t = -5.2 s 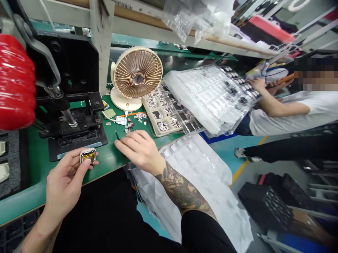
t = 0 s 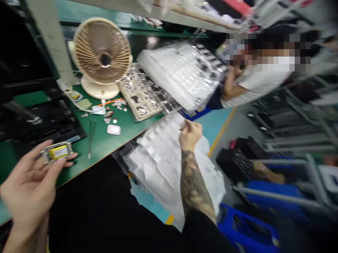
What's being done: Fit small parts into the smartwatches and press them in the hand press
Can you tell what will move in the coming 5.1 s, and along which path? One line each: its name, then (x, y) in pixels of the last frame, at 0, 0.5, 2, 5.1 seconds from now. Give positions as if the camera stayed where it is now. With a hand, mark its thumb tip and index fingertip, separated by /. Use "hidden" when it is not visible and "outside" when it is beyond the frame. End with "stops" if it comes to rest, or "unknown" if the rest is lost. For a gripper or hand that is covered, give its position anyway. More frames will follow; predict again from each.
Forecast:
smartwatch with cream case: (58, 152) (60, 150) (51, 159) hidden
cream watch back cover: hidden (69, 145) (51, 159) hidden
left hand: (69, 156)/(51, 139) (69, 154)/(60, 139) (59, 164)/(47, 154) (18, 177)/outside
right hand: (188, 122)/(185, 121) (78, 149)/(63, 142) unknown

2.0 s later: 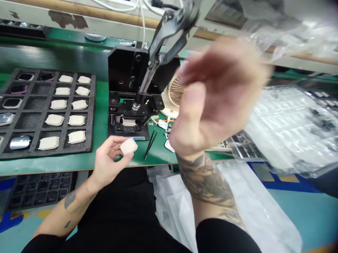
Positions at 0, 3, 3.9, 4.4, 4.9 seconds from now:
smartwatch with cream case: (12, 103) (103, 134) (137, 143) (135, 142) (131, 136)
black tweezers: (151, 144) (151, 144) (165, 147) (159, 145) (168, 143)
left hand: (133, 152)/(126, 141) (113, 148)/(108, 126) (141, 146)/(139, 135) (138, 145)/(137, 134) (130, 136)/(130, 130)

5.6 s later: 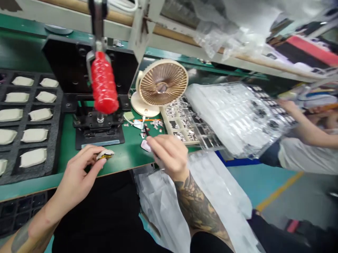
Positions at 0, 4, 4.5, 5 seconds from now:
smartwatch with cream case: (105, 155) hidden (87, 159) (102, 158)
black tweezers: (146, 131) (128, 142) stops
black foam compartment tray: (18, 123) outside outside outside
left hand: (105, 158)/(107, 151) outside outside (105, 174)/(109, 160)
right hand: (154, 145)/(147, 138) (36, 118)/(51, 93) (32, 168)/(51, 129) (147, 151)/(143, 142)

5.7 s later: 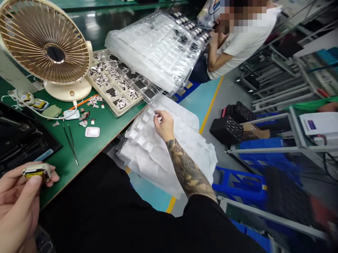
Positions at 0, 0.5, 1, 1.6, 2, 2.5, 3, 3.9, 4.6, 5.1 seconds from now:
smartwatch with cream case: (30, 181) (40, 173) (3, 187) outside outside outside outside (9, 181) outside outside
cream watch back cover: hidden hidden (123, 122) (18, 176) (16, 175) (19, 182) (18, 181) (28, 173) (31, 178) (9, 189)
right hand: (155, 117)/(152, 114) (161, 100)/(160, 100) (124, 130)/(122, 119) (41, 175)/(8, 180) (29, 175)/(18, 172) (20, 180)/(15, 182) (38, 164)/(34, 154) (108, 97)/(110, 98) (22, 188)/(42, 164) outside

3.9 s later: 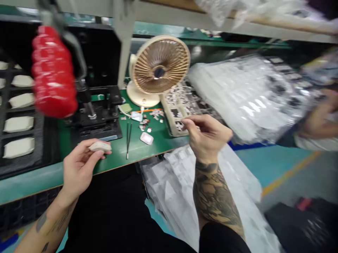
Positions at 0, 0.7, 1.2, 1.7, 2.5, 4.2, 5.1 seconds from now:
smartwatch with cream case: (100, 147) (101, 151) (87, 150) (87, 160) (110, 129) hidden hidden
smartwatch with cream case: outside outside outside outside outside hidden (88, 147)
black tweezers: (128, 139) (128, 139) (128, 139) (128, 139) (128, 139) (128, 139) (139, 144)
cream watch back cover: (100, 145) (101, 151) (87, 150) (87, 160) (110, 129) hidden hidden
left hand: (104, 149)/(101, 143) (101, 153)/(108, 143) (95, 153)/(93, 138) (89, 165)/(90, 148) (95, 131)/(96, 125) outside (99, 147)/(98, 136)
right hand: (181, 117)/(182, 118) (99, 155)/(108, 144) (86, 117)/(89, 65) (101, 138)/(88, 131) (120, 135)/(98, 120) (127, 132)/(116, 125) (124, 144)/(124, 141)

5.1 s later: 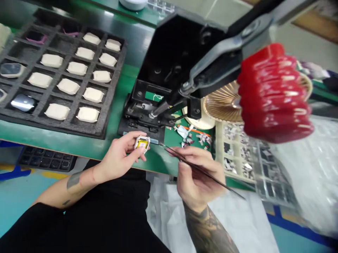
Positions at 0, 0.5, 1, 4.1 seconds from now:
black tweezers: (202, 171) (173, 156) (180, 152) (169, 158)
right hand: (175, 159)/(183, 158) (156, 149)/(159, 148) (163, 147)/(167, 145) (218, 194)/(253, 197)

